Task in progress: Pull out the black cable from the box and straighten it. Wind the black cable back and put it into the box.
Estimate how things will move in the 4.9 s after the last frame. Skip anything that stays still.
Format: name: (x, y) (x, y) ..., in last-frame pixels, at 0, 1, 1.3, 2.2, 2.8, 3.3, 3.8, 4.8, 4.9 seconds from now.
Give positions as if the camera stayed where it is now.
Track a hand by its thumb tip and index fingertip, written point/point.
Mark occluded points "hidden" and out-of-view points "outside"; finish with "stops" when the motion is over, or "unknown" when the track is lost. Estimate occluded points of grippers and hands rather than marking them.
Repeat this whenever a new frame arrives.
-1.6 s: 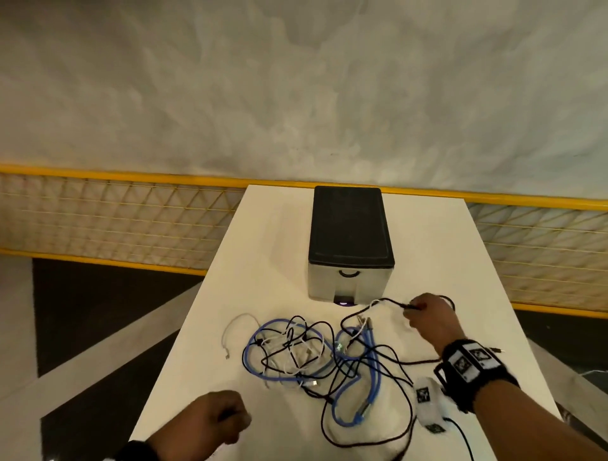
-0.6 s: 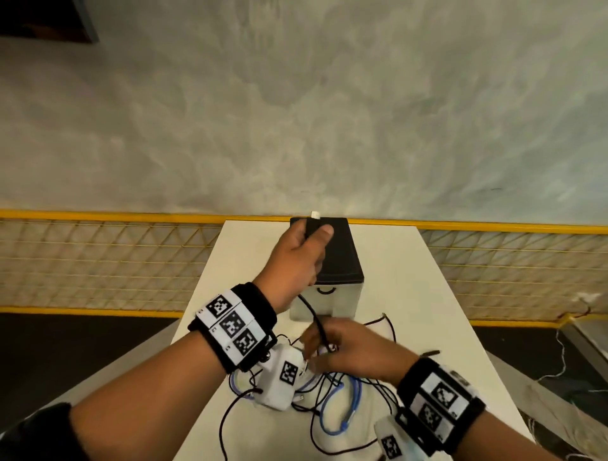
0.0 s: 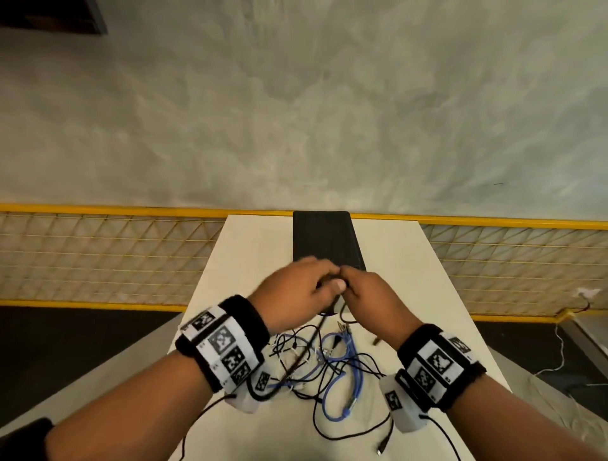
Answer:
thick black cable: (306, 352) (315, 293) (299, 301) (268, 269) (320, 294) (242, 246) (154, 263) (324, 283) (330, 267)
thin black cable: (351, 418) (351, 418) (351, 418) (351, 418) (351, 418) (351, 418) (353, 423) (367, 335) (361, 327)
left hand: (343, 283)/(340, 281) (293, 276)/(271, 291) (242, 235)/(236, 260) (187, 267)/(173, 271) (320, 284)/(322, 300) (231, 225)/(240, 235) (185, 274)/(173, 285) (339, 287)/(345, 268) (346, 273)/(355, 267)
right hand: (336, 283)/(331, 283) (371, 283)/(365, 287) (396, 285)/(392, 292) (379, 316)/(384, 325) (322, 313)/(329, 316) (334, 335)/(347, 347) (401, 438)/(381, 431) (384, 279)/(380, 278) (377, 271)/(374, 268)

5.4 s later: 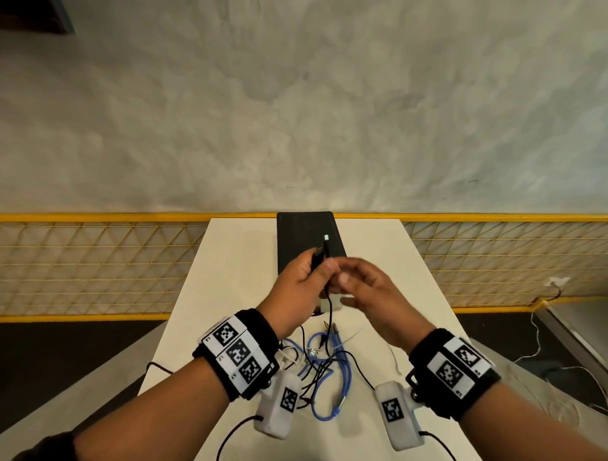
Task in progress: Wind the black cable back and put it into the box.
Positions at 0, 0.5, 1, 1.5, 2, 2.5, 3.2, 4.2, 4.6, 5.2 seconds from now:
thick black cable: (317, 259) (163, 186) (174, 371) (261, 368) (283, 350) (246, 398) (296, 337) (298, 298) (249, 386) (303, 329)
thin black cable: (330, 318) (279, 288) (327, 319) (304, 370) (319, 356) (318, 338) (310, 367) (301, 359) (294, 366) (306, 373)
white cable: (290, 356) (290, 356) (290, 356) (290, 356) (290, 356) (290, 356) (290, 356) (314, 319) (320, 311) hidden
left hand: (331, 260)/(340, 267) (192, 175)/(184, 194) (329, 316)/(319, 317) (269, 394)/(266, 384) (300, 375)/(293, 367) (251, 435)/(250, 415) (317, 358)/(304, 356) (320, 310)/(322, 303) (253, 418)/(250, 409) (319, 343)/(318, 347)
right hand: (336, 277)/(331, 266) (347, 323)/(355, 327) (327, 311)/(337, 311) (372, 297)/(374, 319) (339, 359)/(341, 363) (374, 264)/(366, 260) (349, 278)/(339, 281) (316, 284)/(305, 283) (348, 278)/(339, 279) (326, 297)/(316, 300)

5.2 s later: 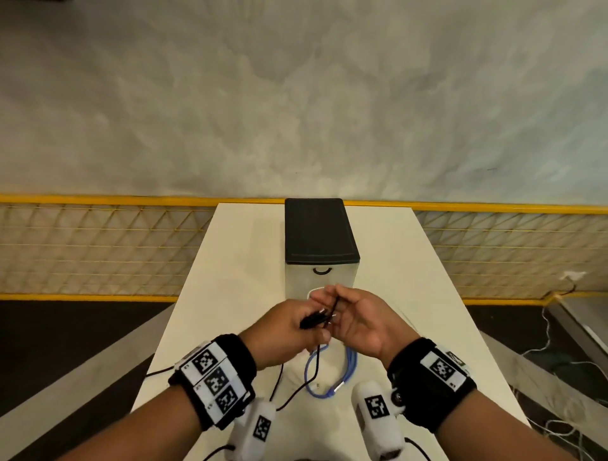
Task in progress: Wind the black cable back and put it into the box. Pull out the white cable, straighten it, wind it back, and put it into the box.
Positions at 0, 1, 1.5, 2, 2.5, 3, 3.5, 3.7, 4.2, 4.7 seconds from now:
thick black cable: (311, 320) (312, 307) (165, 291) (244, 301) (246, 300) (287, 289) (273, 266) (285, 266) (287, 274) (227, 263)
thin black cable: (313, 366) (296, 369) (223, 387) (242, 353) (241, 353) (290, 306) (282, 289) (296, 292) (293, 319) (212, 340)
short black cable: hidden hidden (322, 325) (306, 311) (309, 295) (303, 328) (289, 338) (292, 339) (305, 377) (254, 354)
white cable: hidden hidden (333, 318) (343, 309) (320, 316) (341, 309) stops
blue cable: (334, 369) (335, 354) (328, 343) stops
left hand: (327, 334)/(326, 339) (328, 322)/(319, 327) (191, 305)/(164, 313) (259, 298)/(255, 323) (263, 291)/(272, 308) (293, 263)/(316, 271) (290, 253)/(303, 256) (304, 256)/(320, 260) (309, 267)/(322, 275) (246, 261)/(253, 273)
right hand: (335, 288)/(325, 290) (336, 290)/(322, 290) (362, 301)/(358, 301) (315, 335)/(309, 330) (318, 303)/(313, 304) (323, 349)/(314, 350) (333, 329)/(342, 340) (322, 312)/(309, 353) (312, 349)/(299, 342) (338, 352)/(328, 342)

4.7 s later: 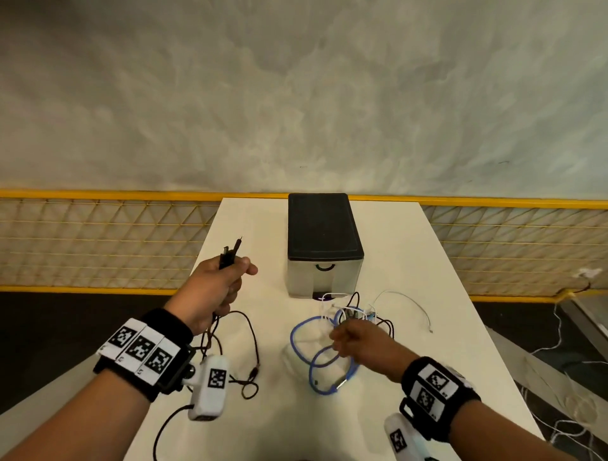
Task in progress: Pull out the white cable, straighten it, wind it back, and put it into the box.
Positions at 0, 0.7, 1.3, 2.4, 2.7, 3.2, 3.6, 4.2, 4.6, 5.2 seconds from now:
thick black cable: (226, 259) (261, 301) (169, 338) (208, 238) (192, 211) (178, 345) (180, 317) (170, 349) (176, 348) (174, 326)
thin black cable: (211, 337) (240, 365) (192, 333) (249, 329) (207, 319) (209, 333) (203, 314) (198, 339) (205, 340) (208, 369)
short black cable: (253, 352) (247, 369) (276, 352) (282, 321) (221, 325) (239, 344) (251, 356) hidden hidden (235, 373)
white cable: (342, 309) (340, 309) (344, 273) (315, 285) (302, 289) (338, 289) (338, 306) (335, 283) (329, 328) (245, 354)
left hand: (245, 258)/(253, 270) (279, 301)/(282, 317) (312, 260)/(326, 265) (239, 225)/(253, 245) (218, 203)/(228, 217) (342, 305)/(338, 299) (302, 330)/(283, 331) (333, 303)/(321, 300) (332, 327)/(333, 322) (263, 312)/(257, 320)
right hand: (340, 350)/(330, 340) (367, 316)/(366, 304) (338, 258)/(339, 260) (352, 280)/(357, 277) (355, 276)/(350, 278) (343, 276)/(333, 280) (368, 283)/(356, 278) (329, 286)/(322, 286) (330, 293)/(322, 291) (322, 372)/(314, 364)

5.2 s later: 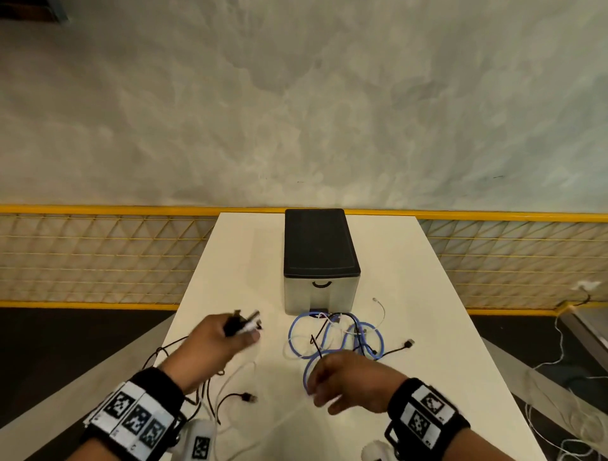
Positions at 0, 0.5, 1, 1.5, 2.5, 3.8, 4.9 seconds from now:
thick black cable: (166, 350) (216, 298) (193, 321) (179, 339) (169, 353) (175, 346) (174, 344)
thin black cable: (199, 394) (217, 359) (262, 311) (301, 302) (279, 330) (244, 375) (264, 366)
short black cable: (228, 399) (241, 353) (287, 367) hidden hidden hidden (244, 407)
white cable: (237, 380) (231, 359) (275, 353) (301, 256) (285, 278) (219, 430) (240, 426)
thin white cable: (366, 323) (366, 323) (379, 311) (350, 263) (329, 318) (354, 322) (297, 407)
left hand: (257, 333)/(251, 342) (240, 292)/(245, 308) (276, 282)/(292, 301) (305, 257)/(324, 265) (284, 285)/(299, 298) (248, 406)/(253, 399) (284, 396)/(272, 390)
right hand: (318, 396)/(310, 387) (363, 339)/(361, 345) (381, 312)/(383, 315) (345, 279)/(341, 282) (347, 298)/(339, 303) (379, 295)/(368, 292) (340, 312)/(334, 317)

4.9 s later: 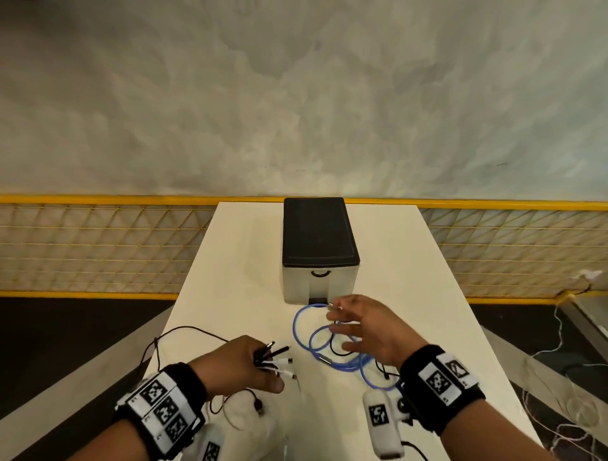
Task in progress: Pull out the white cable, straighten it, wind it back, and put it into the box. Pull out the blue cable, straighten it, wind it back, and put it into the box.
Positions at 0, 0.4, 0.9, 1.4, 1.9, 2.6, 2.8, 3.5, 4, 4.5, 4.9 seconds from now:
thick black cable: (171, 333) (180, 325) (167, 347) (164, 352) (154, 369) (151, 372) (152, 371) (169, 367) (203, 319) (163, 380) (275, 338)
thin black cable: (261, 355) (244, 321) (249, 317) (245, 320) (260, 286) (267, 280) (269, 300) (311, 302) (208, 315) (300, 286) (283, 335)
short black cable: (242, 394) (250, 387) (249, 371) (246, 371) (258, 366) (273, 360) (272, 379) (231, 386) (206, 390) hidden hidden
white cable: (237, 413) (254, 385) (259, 385) (255, 385) (278, 356) (304, 370) (304, 378) (321, 292) (215, 309) (308, 279) (293, 335)
thin white cable: (295, 394) (277, 348) (269, 351) (268, 352) (282, 364) (314, 388) (316, 397) hidden hidden hidden hidden
blue cable: (333, 342) (333, 342) (357, 330) (360, 344) (325, 333) (309, 315) (317, 330) (321, 352) (292, 341) (300, 337) (309, 345)
left hand: (282, 384)/(270, 378) (270, 307)/(249, 332) (268, 310)/(250, 334) (263, 313)/(249, 340) (287, 289)/(288, 286) (280, 262)/(285, 290) (290, 286)/(283, 317) (333, 321)/(336, 311) (237, 335)/(232, 329) (327, 306)/(325, 296) (297, 373)/(293, 361)
right hand: (339, 301)/(332, 306) (366, 288)/(359, 288) (304, 314)/(303, 311) (301, 335)/(302, 330) (312, 311)/(305, 299) (317, 314)/(306, 341) (329, 295)/(330, 303) (331, 284)/(307, 295) (358, 288)/(348, 284) (330, 287)/(316, 286) (361, 276)/(350, 276)

